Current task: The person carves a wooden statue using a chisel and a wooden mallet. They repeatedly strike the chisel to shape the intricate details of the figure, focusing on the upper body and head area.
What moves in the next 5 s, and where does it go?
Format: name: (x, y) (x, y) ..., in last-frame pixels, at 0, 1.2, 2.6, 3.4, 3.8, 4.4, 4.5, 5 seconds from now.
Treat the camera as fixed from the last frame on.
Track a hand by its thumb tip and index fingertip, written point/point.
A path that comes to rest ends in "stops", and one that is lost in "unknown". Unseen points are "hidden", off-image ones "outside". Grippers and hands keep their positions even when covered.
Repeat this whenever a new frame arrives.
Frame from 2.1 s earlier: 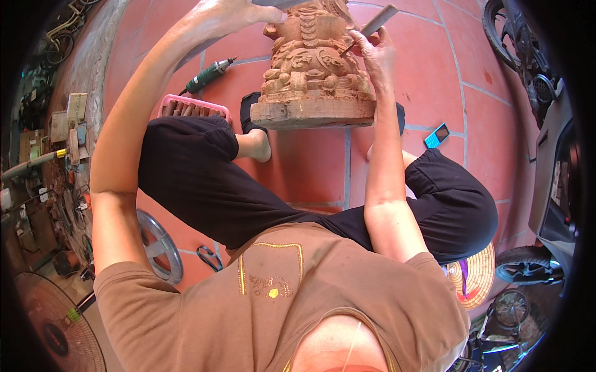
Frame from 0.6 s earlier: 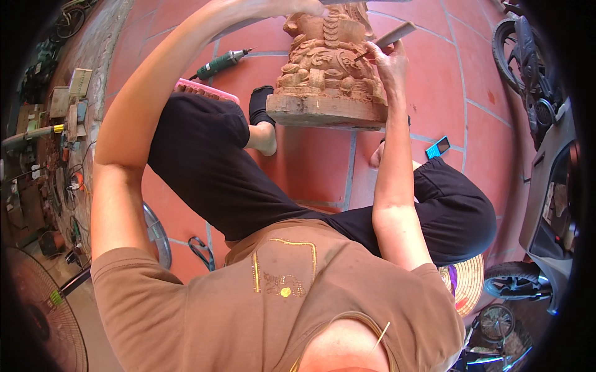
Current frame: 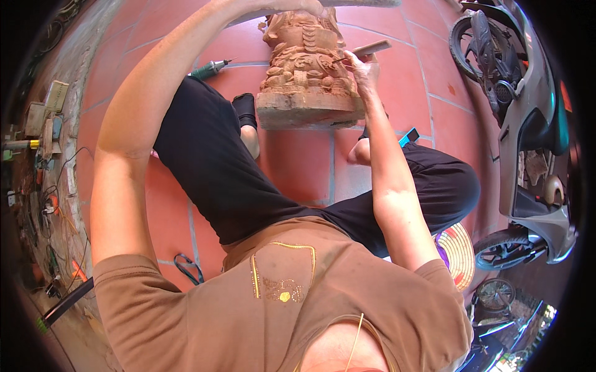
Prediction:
long flat wooden mallet: (293, 6) (293, 17) (312, 9) (310, 12) (304, 9) (312, 19) (310, 20) (307, 8)
wood-handled carving chisel: (360, 52) (349, 46) (344, 46) (338, 45) (357, 49) (341, 49) (342, 49) (354, 48)
left hand: (316, 12)/outside (333, 25)/(331, 7) (324, 29)/(320, 7) (325, 32)/(318, 7) (320, 29)/(310, 4) (323, 38)/(317, 12) (321, 37)/(315, 11) (322, 29)/(315, 2)
right hand: (344, 51)/(349, 51) (334, 49)/(340, 48) (332, 51)/(337, 46) (327, 52)/(331, 47) (342, 54)/(346, 49) (331, 55)/(335, 49) (331, 55)/(335, 50) (342, 50)/(346, 49)

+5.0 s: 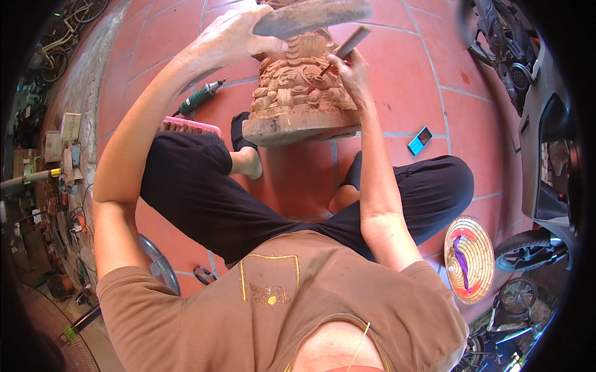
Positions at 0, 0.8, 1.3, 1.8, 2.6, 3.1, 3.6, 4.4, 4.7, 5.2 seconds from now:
long flat wooden mallet: (265, 27) (268, 31) (275, 24) (274, 33) (263, 27) (273, 28) (274, 31) (216, 34) (189, 47) (180, 59)
wood-handled carving chisel: (343, 51) (335, 54) (337, 54) (330, 56) (346, 56) (338, 56) (332, 56) (375, 56) (341, 52) (308, 23)
left hand: (284, 48)/(276, 15) (283, 49)/(275, 18) (295, 44)/(288, 14) (286, 51)/(275, 25) (281, 45)/(275, 14) (292, 46)/(281, 18) (293, 50)/(284, 14) (230, 46)/(219, 27) (211, 54)/(203, 41) (203, 52)/(200, 50)
right hand: (330, 57)/(334, 53) (317, 59)/(333, 55) (318, 59)/(335, 56) (314, 59)/(331, 54) (329, 61)/(339, 57) (320, 60)/(333, 54) (317, 60)/(331, 54) (356, 53)/(364, 53) (325, 54)/(334, 48) (297, 34)/(304, 26)

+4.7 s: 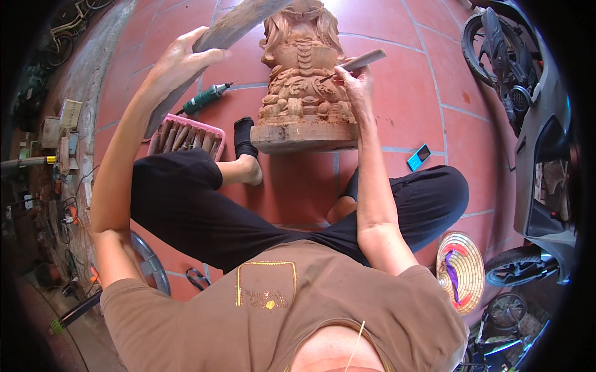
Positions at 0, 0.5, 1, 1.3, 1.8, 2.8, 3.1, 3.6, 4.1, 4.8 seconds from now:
long flat wooden mallet: (207, 46) (198, 57) (252, 101) (259, 98) (264, 90) (269, 98) (267, 96) (257, 86) (270, 92) (268, 93)
wood-handled carving chisel: (352, 66) (323, 34) (310, 45) (311, 47) (297, 59) (316, 46) (315, 49) (301, 59) (303, 60) (311, 59)
left hand: (229, 55)/(220, 40) (224, 52)/(218, 50) (271, 100)/(262, 98) (278, 101)/(267, 94) (280, 96)/(259, 76) (287, 103)/(268, 82) (286, 101)/(268, 82) (279, 97)/(257, 75) (282, 105)/(261, 82) (287, 104)/(268, 80)
right hand: (337, 67)/(345, 61) (311, 44)/(318, 37) (302, 55)/(305, 48) (304, 56)/(307, 51) (297, 68)/(292, 56) (309, 56)/(314, 49) (307, 60)/(309, 53) (300, 67)/(297, 58) (299, 70)/(298, 58) (305, 69)/(305, 57)

